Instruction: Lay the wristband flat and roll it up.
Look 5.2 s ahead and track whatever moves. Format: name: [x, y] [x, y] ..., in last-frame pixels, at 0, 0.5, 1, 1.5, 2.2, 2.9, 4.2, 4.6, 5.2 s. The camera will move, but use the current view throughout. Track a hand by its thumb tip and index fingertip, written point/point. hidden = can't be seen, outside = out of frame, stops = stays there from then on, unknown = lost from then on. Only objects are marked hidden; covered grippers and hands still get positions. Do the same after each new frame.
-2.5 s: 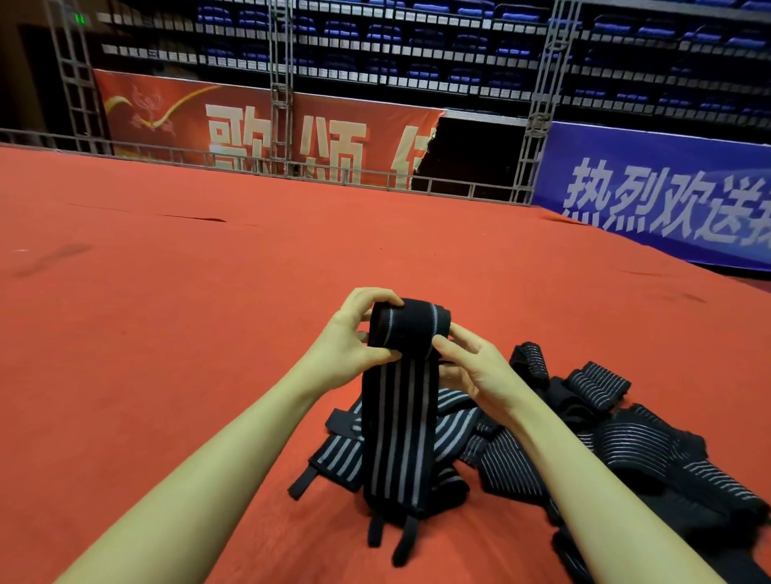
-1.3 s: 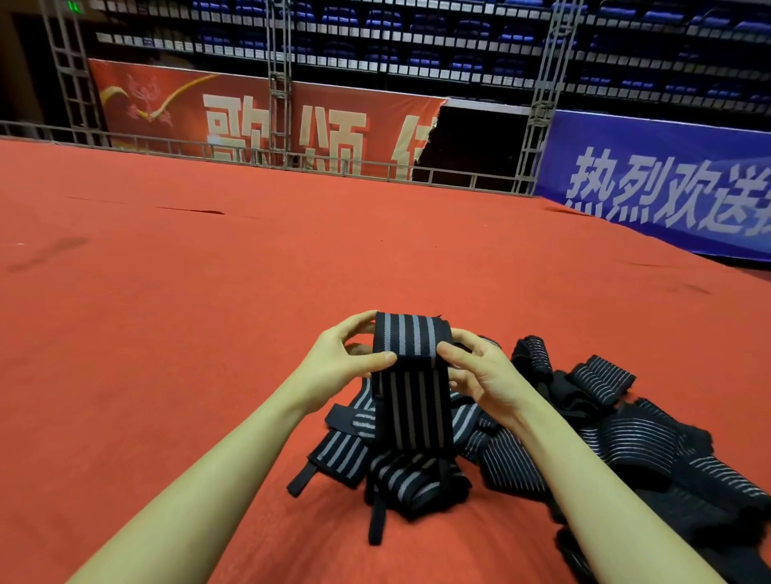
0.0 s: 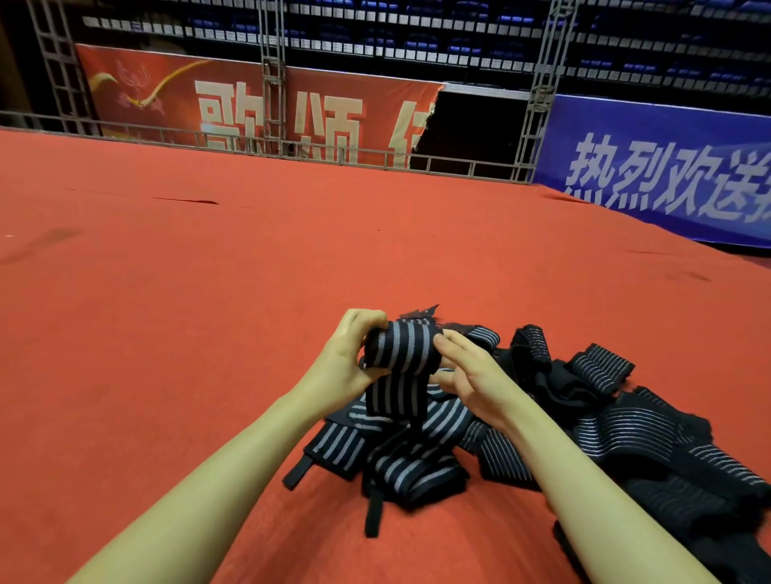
rolled black wristband with grey stripes: [401, 355] [376, 345] [317, 313] [330, 324] stops
long black wristband with grey stripes: [341, 441] [341, 441] [341, 441] [341, 441] [341, 441] [341, 441] [341, 441] [360, 447] [361, 433]
left hand: [390, 367]/[392, 327] [360, 365]/[355, 326] [303, 337]/[304, 303] [324, 337]/[321, 322] [315, 336]/[315, 328] [315, 336]/[315, 328] [372, 413]/[374, 389] [346, 447]/[348, 415] [341, 460]/[342, 453]
right hand: [430, 339]/[417, 343] [378, 361]/[393, 339] [310, 320]/[325, 309] [338, 333]/[338, 327] [328, 336]/[326, 313] [336, 342]/[332, 313] [406, 407]/[413, 408] [359, 421]/[369, 404] [362, 417]/[368, 418]

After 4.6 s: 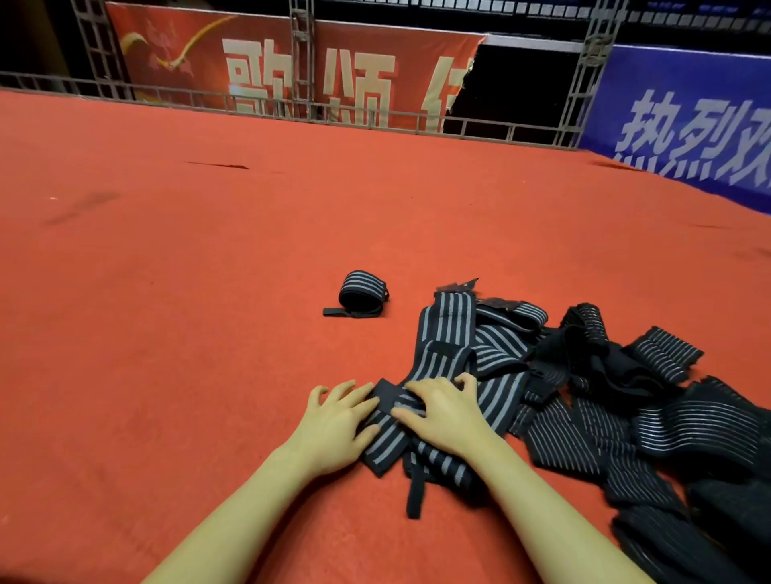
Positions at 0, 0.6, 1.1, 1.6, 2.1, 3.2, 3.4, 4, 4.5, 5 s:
long black wristband with grey stripes: [394, 427] [398, 413] [398, 419] [400, 413] [411, 388] [423, 344] [408, 335] [394, 391] [398, 390] [395, 378]
left hand: [380, 427]/[381, 393] [375, 438]/[374, 431] [380, 449]/[371, 438] [384, 452]/[387, 413] [393, 424]/[385, 415] [434, 197]/[445, 163] [425, 176]/[426, 137] [391, 310]/[389, 277] [385, 312]/[385, 296] [379, 372]/[378, 357]
right hand: [393, 400]/[402, 383] [395, 396]/[400, 397] [413, 388]/[415, 397] [417, 385]/[416, 393] [465, 340]/[455, 337] [486, 209]/[496, 176] [468, 180]/[466, 143] [407, 309]/[408, 283] [411, 313]/[405, 311] [419, 373]/[417, 347]

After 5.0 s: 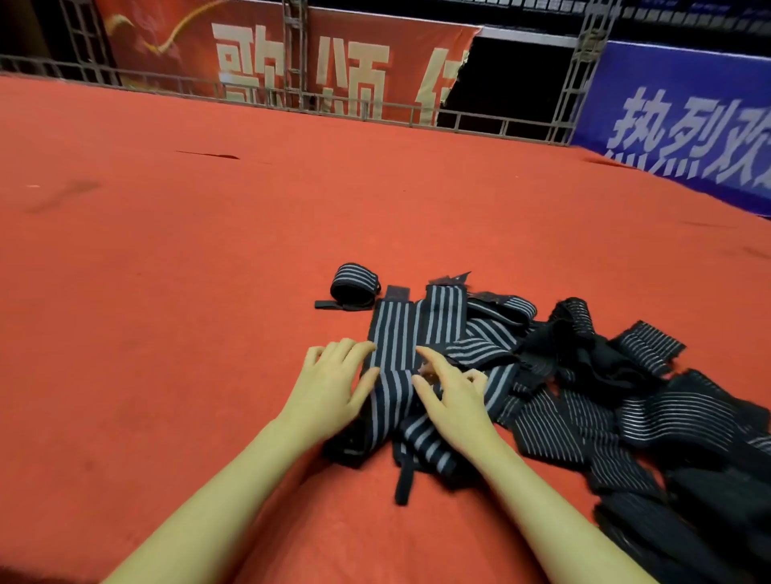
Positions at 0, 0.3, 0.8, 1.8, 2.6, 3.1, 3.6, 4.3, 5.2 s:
long black wristband with grey stripes: [390, 373] [387, 406] [378, 431] [369, 460] [362, 514] [379, 459] [397, 452] [404, 449] [404, 449]
long black wristband with grey stripes: [492, 383] [492, 383] [492, 383] [492, 383] [492, 383] [471, 415] [496, 432] [492, 431] [489, 418]
left hand: [374, 369]/[373, 353] [371, 438]/[369, 408] [352, 409]/[362, 380] [350, 481]/[355, 447] [345, 520]/[353, 469] [404, 472]/[405, 430] [425, 440]/[411, 424] [437, 401]/[426, 369] [427, 404]/[425, 374]
right hand: [416, 371]/[414, 343] [409, 398]/[398, 375] [402, 391]/[400, 358] [376, 485]/[375, 453] [376, 492]/[361, 456] [436, 484]/[421, 432] [494, 467]/[493, 479] [445, 365]/[443, 346] [510, 327]/[499, 324]

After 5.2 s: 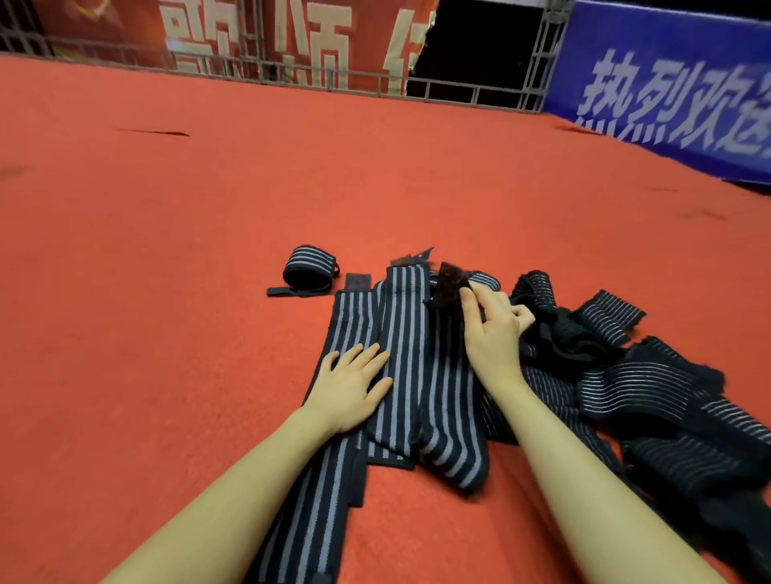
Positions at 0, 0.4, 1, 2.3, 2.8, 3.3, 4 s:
long black wristband with grey stripes: [451, 385] [459, 368] [447, 370] [487, 287] [492, 332] [457, 317] [481, 342]
left hand: [388, 375]/[388, 344] [447, 313]/[448, 273] [463, 222]/[480, 205] [456, 207]/[479, 113] [474, 250]/[470, 221] [467, 240]/[455, 186] [490, 279]/[487, 235]
right hand: [468, 290]/[459, 288] [498, 244]/[484, 250] [460, 261]/[480, 210] [492, 263]/[514, 210] [499, 259]/[499, 245] [492, 274]/[505, 226] [501, 268]/[490, 256]

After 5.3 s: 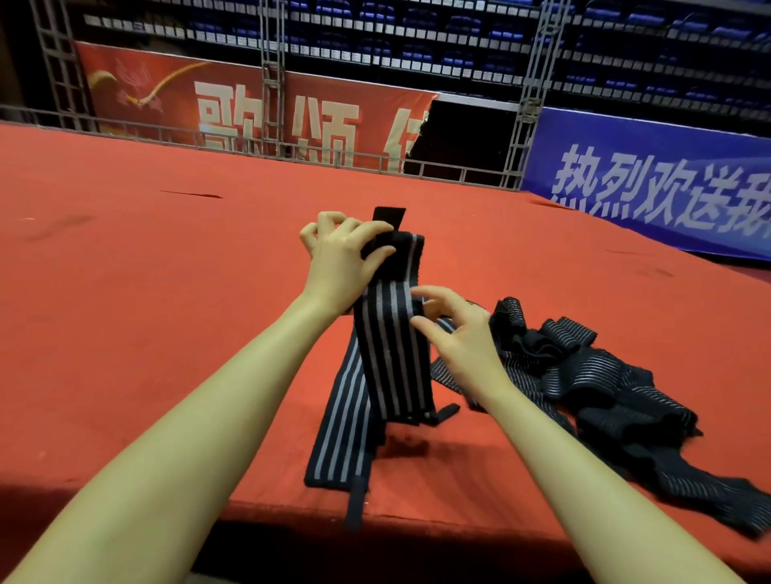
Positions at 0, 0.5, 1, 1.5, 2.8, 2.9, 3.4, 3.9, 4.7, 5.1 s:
long black wristband with grey stripes: [345, 421] [345, 421] [345, 421] [345, 421] [345, 421] [345, 421] [382, 296] [370, 301] [369, 406] [368, 404]
long black wristband with grey stripes: [393, 331] [347, 399] [351, 399] [353, 411] [367, 364] [367, 368] [371, 355] [371, 349] [369, 344] [370, 341]
left hand: [392, 244]/[387, 228] [357, 282]/[356, 263] [352, 315]/[352, 300] [357, 341]/[358, 324] [370, 311]/[364, 298] [374, 318]/[367, 301] [365, 299]/[364, 285] [358, 295]/[363, 287] [364, 287]/[358, 278] [370, 284]/[365, 275]
right hand: [411, 312]/[411, 281] [366, 364]/[361, 352] [366, 377]/[358, 365] [376, 368]/[383, 340] [386, 315]/[391, 313] [387, 318]/[391, 316] [388, 302]/[391, 305] [381, 295]/[384, 296] [379, 293]/[382, 277] [378, 281]/[391, 270]

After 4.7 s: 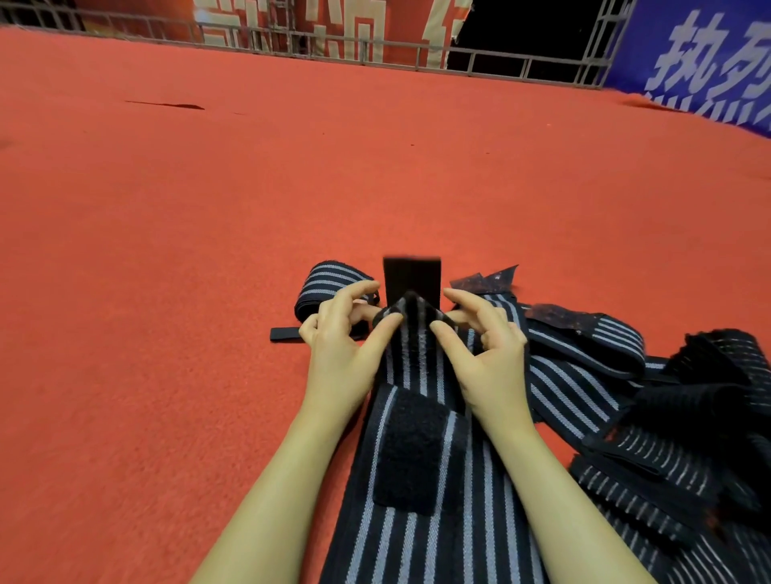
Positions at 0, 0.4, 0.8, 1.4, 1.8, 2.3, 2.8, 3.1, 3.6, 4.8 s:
long black wristband with grey stripes: [404, 464] [404, 464] [406, 461] [407, 465] [406, 460] [406, 471] [403, 460] [393, 435] [396, 449] hidden
long black wristband with grey stripes: [411, 453] [412, 453] [415, 449] [415, 453] [413, 448] [414, 459] [410, 444] [403, 416] [409, 412] hidden
left hand: [400, 312]/[387, 287] [415, 310]/[402, 285] [414, 314]/[415, 293] [419, 320]/[419, 313] [395, 320]/[399, 292] [383, 322]/[394, 314] [399, 323]/[398, 282] [394, 302]/[393, 279] [397, 288]/[392, 261] unknown
right hand: [431, 317]/[441, 288] [431, 300]/[459, 264] [431, 291]/[431, 284] [452, 286]/[460, 266] [434, 315]/[432, 294] [443, 330]/[430, 319] [424, 328]/[433, 300] [422, 311]/[429, 270] [440, 288]/[438, 265] unknown

